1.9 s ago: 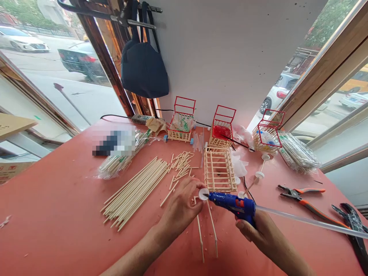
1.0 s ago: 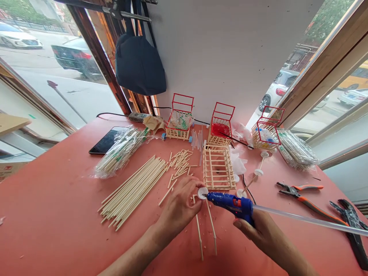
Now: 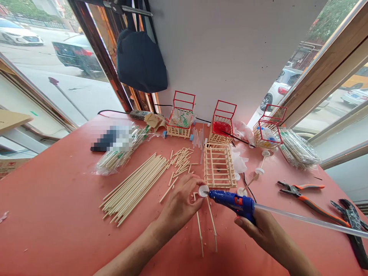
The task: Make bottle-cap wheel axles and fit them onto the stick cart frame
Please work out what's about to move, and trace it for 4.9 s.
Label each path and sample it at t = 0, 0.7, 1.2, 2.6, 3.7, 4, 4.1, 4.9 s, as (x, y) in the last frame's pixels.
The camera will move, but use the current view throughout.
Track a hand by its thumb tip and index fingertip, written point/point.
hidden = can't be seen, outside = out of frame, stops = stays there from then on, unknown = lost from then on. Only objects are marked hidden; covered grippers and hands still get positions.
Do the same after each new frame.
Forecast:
right hand: (233, 214)/(247, 224) (231, 215)/(243, 224) (231, 215)/(238, 221) (233, 214)/(246, 224) (234, 212)/(242, 221) stops

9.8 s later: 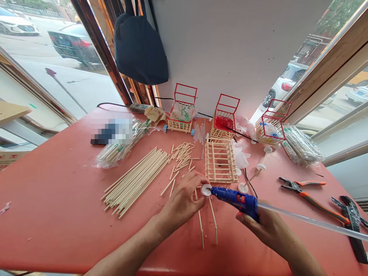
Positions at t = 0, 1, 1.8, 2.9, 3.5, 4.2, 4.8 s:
blue hot glue gun: (239, 201) (239, 197) (240, 198) (247, 192) (243, 188) (237, 190) (243, 188)
white bottle cap: (206, 189) (207, 189) (207, 190) (205, 184) stops
left hand: (202, 192)/(210, 187) (202, 192)/(209, 187) (203, 193)/(209, 187) (202, 189)/(206, 182) stops
right hand: (235, 209)/(244, 218) (243, 208)/(245, 223) (242, 209)/(249, 224) (255, 200)/(241, 217) (246, 195)/(238, 207) (240, 196)/(237, 210) (245, 195)/(238, 208)

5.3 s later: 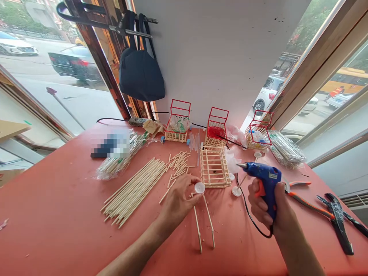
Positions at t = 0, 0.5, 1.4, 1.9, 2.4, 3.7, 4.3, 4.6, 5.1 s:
blue hot glue gun: (265, 176) (323, 189) (308, 193) (309, 195) stops
white bottle cap: (200, 188) (197, 186) (198, 189) (198, 188) (195, 185) (201, 188) (207, 186) (204, 193) (203, 195)
wooden stick axle with one white cap wheel: (237, 189) (237, 189) (237, 189) (237, 189) (237, 189) (285, 163) (268, 172) (255, 184) (242, 185)
left hand: (199, 192)/(201, 185) (199, 190)/(199, 183) (200, 194)/(198, 184) (201, 193)/(198, 184) (199, 190)/(197, 182) (201, 193)/(202, 185) (207, 192)/(209, 184) (205, 195)/(204, 190) (204, 197)/(200, 195)
right hand: (281, 182)/(255, 193) (329, 186)/(315, 190) (307, 194)/(300, 193) (307, 204)/(306, 202) (274, 206)/(258, 198) (265, 171)/(257, 174) (234, 174)/(224, 184) (222, 184)/(214, 189) (215, 185)/(209, 192)

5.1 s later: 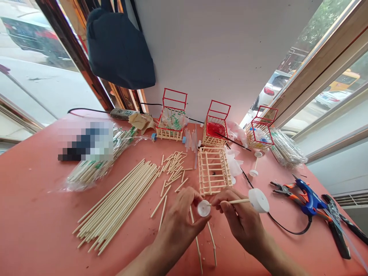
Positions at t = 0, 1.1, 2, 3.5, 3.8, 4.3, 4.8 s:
wooden stick axle with one white cap wheel: (254, 201) (247, 204) (245, 205) (243, 205) stops
right hand: (221, 200)/(213, 208) (217, 202)/(209, 211) (215, 204)/(208, 211) stops

